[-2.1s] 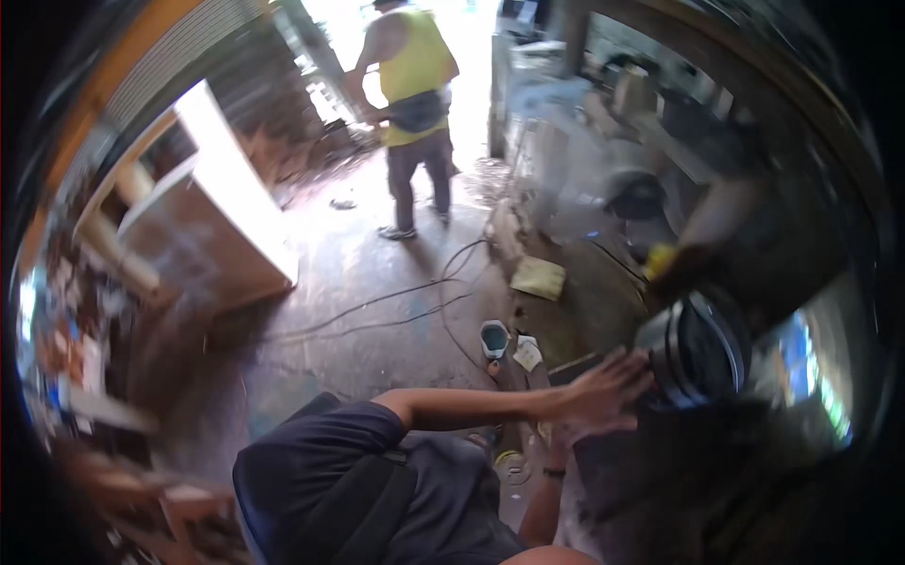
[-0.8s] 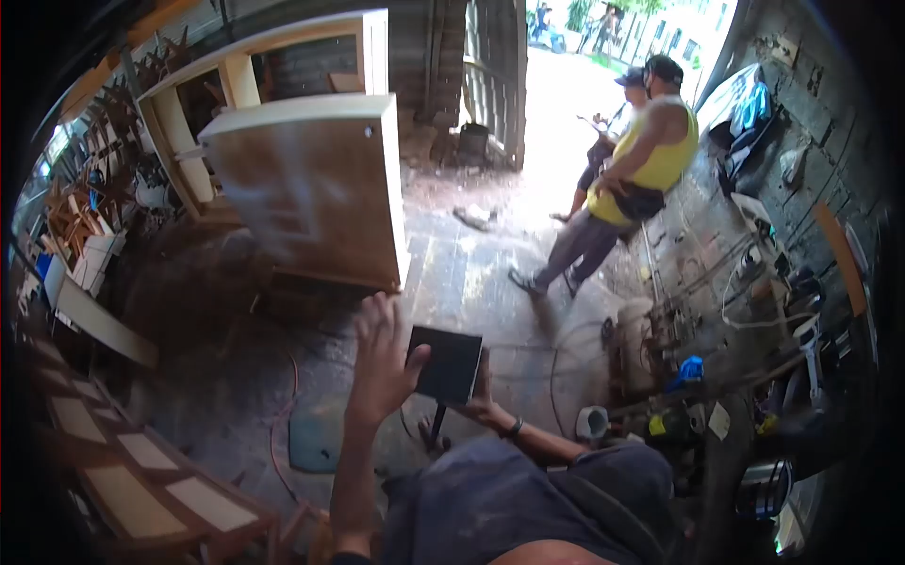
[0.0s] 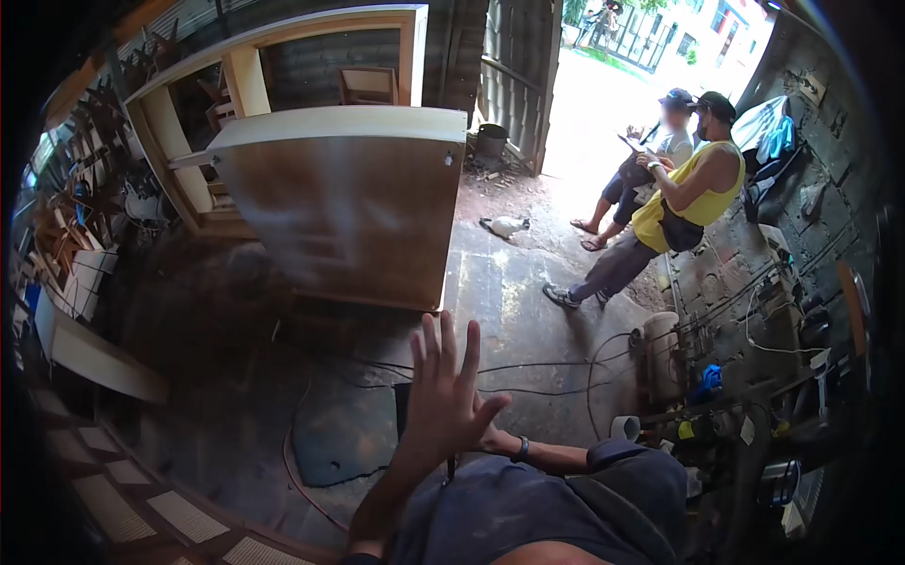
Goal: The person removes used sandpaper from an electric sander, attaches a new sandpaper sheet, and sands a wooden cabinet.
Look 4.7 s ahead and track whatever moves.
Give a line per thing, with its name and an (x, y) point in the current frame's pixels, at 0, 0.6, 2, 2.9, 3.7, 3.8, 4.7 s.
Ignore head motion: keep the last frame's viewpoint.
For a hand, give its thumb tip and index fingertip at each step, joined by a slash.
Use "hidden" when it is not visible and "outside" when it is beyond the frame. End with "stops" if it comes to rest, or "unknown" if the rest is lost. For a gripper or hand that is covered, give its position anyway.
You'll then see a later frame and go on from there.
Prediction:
teal electric palm sander: (421, 410) (483, 313) (634, 120) (690, 152) (354, 142) (335, 152) (374, 119)
left hand: (517, 400)/(474, 322) (558, 309)/(523, 257) (529, 340)/(491, 307) (503, 288)/(502, 293) (355, 175)/(340, 139) (330, 165)/(324, 155) (355, 132)/(365, 127)
right hand: (437, 440)/(449, 381) (486, 342)/(505, 289) (616, 122)/(608, 105) (670, 139)/(685, 133) (376, 136)/(343, 131) (356, 149)/(330, 146) (374, 124)/(375, 96)

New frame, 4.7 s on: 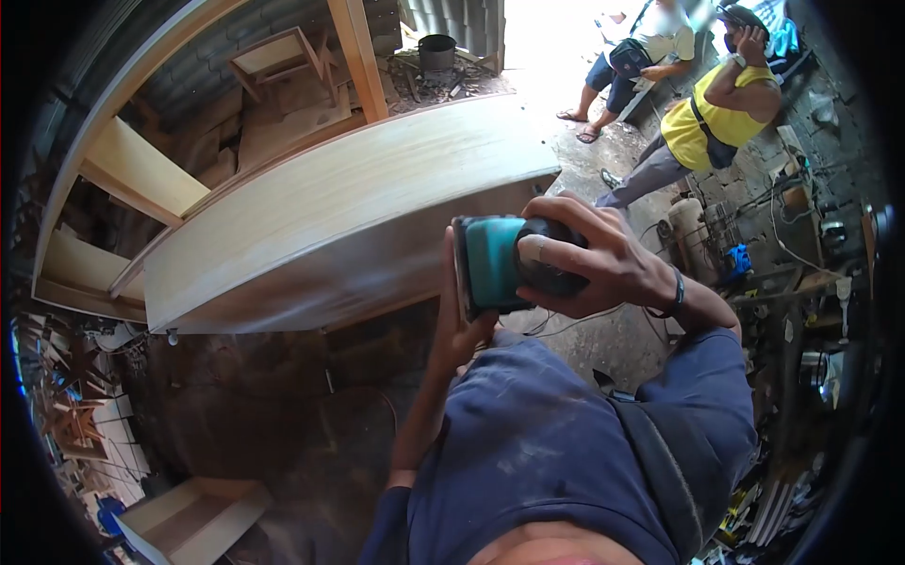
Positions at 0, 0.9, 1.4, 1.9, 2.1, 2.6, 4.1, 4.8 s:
teal electric palm sander: (509, 264) (513, 92) (522, 82) (510, 90) (507, 89) (505, 87) (536, 80) (519, 102)
left hand: (491, 314)/(437, 232) (348, 173)/(309, 169) stops
right hand: (530, 289)/(524, 240) (500, 82)/(476, 55) (510, 78)/(485, 54) (498, 80)/(478, 58) (500, 81)/(476, 59) (498, 80)/(474, 57) (528, 66)/(517, 52) (522, 87)/(506, 72)

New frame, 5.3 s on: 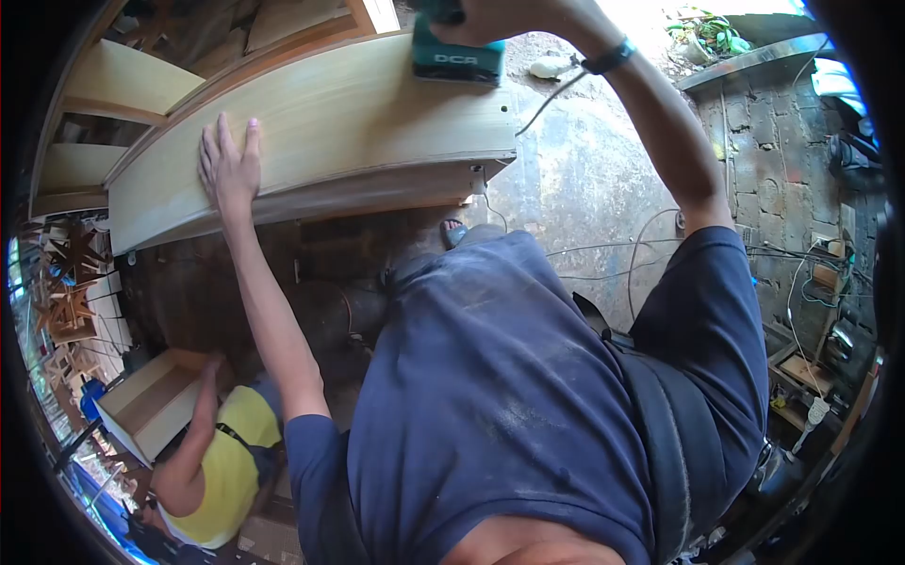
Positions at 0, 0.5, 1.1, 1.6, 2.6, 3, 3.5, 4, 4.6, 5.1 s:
teal electric palm sander: (455, 42) (446, 81) (450, 110) (450, 122) (645, 206) (597, 241) (558, 254) (551, 272) (553, 261) (545, 244)
right hand: (445, 20)/outside (439, 67)/(398, 26) (463, 94)/(434, 56) (449, 109)/(418, 77) (658, 210)/(675, 187) (602, 236)/(612, 215) (559, 258)/(573, 239) (551, 275)/(566, 259) (553, 265)/(569, 248) (545, 254)/(554, 227)

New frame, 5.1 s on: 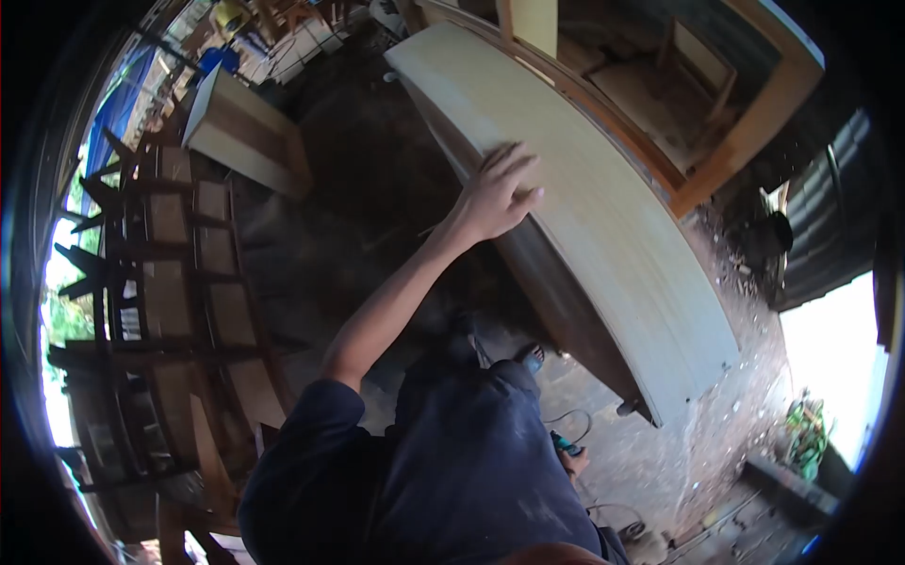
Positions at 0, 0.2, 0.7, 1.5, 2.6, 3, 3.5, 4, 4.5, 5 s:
teal electric palm sander: (566, 446) (569, 437) (535, 375) (449, 336) (566, 428) (580, 440) (588, 458) (670, 457) (714, 397) (717, 350)
left hand: (539, 191)/(532, 154) (476, 214)/(480, 188) (400, 259)/(405, 249) (397, 273)/(424, 269) (543, 395)/(571, 384) (561, 411)/(589, 399) (571, 423)/(596, 415) (620, 223)/(625, 196) (607, 257)/(606, 200) (610, 241)/(611, 193)
right hand: (558, 452)/(583, 445) (559, 442)/(580, 437) (526, 381)/(551, 375) (458, 322)/(486, 316) (554, 408)/(580, 394) (565, 424)/(591, 407) (595, 455)/(618, 424) (667, 480)/(713, 455) (722, 412)/(756, 369) (734, 350)/(757, 302)

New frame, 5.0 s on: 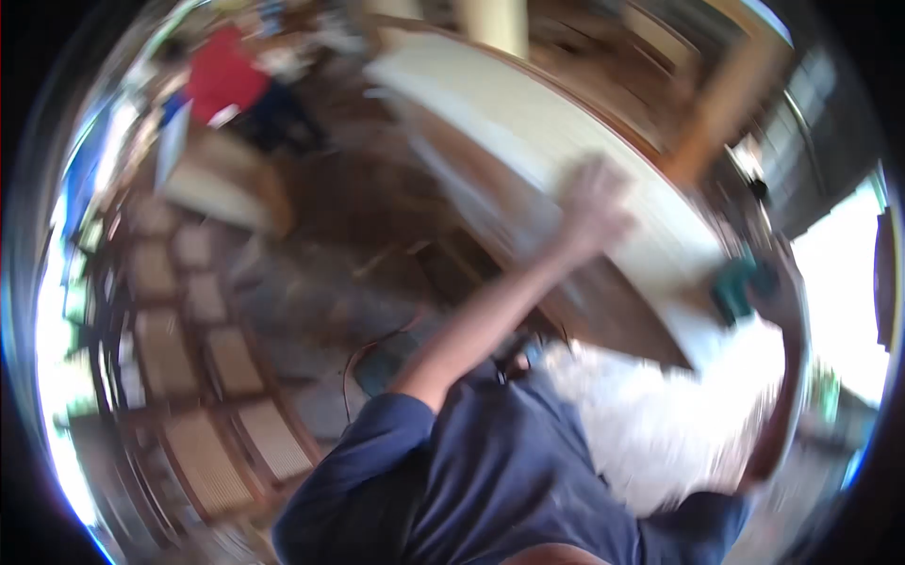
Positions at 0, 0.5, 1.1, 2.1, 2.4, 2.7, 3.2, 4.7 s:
teal electric palm sander: (742, 288) (752, 297) (758, 305) (769, 313) (764, 310) (763, 317) (769, 322) (744, 432)
left hand: (633, 218)/(626, 176) (624, 184)/(591, 144) (624, 179)/(596, 139) (617, 177)/(590, 137) (617, 180)/(592, 138) (619, 179)/(591, 138) (621, 179)/(594, 137) (585, 156)/(564, 123)
right hand: (756, 285)/(765, 240) (754, 299)/(761, 260) (763, 305)/(767, 266) (773, 299)/(782, 264) (768, 296)/(776, 263) (767, 297)/(777, 260) (774, 309)/(786, 268) (745, 440)/(744, 432)

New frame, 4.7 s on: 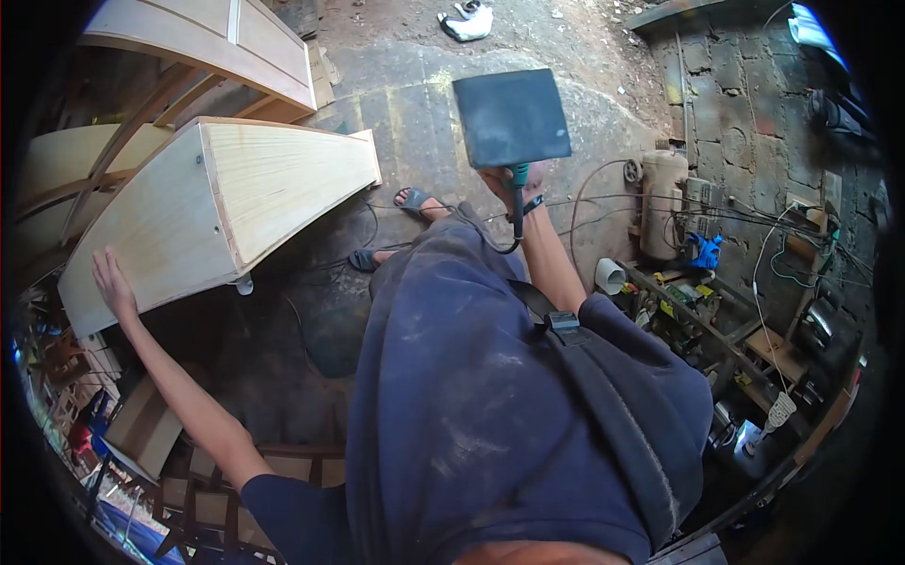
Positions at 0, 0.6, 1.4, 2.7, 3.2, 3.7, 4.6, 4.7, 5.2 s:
teal electric palm sander: (512, 124) (465, 147) (450, 148) (443, 177) (440, 181) (434, 181) (460, 154) (453, 160) (464, 173)
left hand: (109, 251)/(95, 250) (109, 250)/(94, 250) (107, 249)/(93, 251) (106, 249)/(92, 252) (106, 248)/(93, 250) (109, 247)/(97, 248) (110, 251)/(94, 257) (117, 230)/(98, 227) (192, 156)/(172, 117)
right hand: (535, 125)/(508, 128) (459, 151)/(427, 159) (443, 148)/(408, 165) (436, 128)/(397, 134) (429, 144)/(389, 144) (427, 159)/(395, 166) (431, 157)/(420, 165) (435, 144)/(414, 146) (435, 155)/(402, 160)

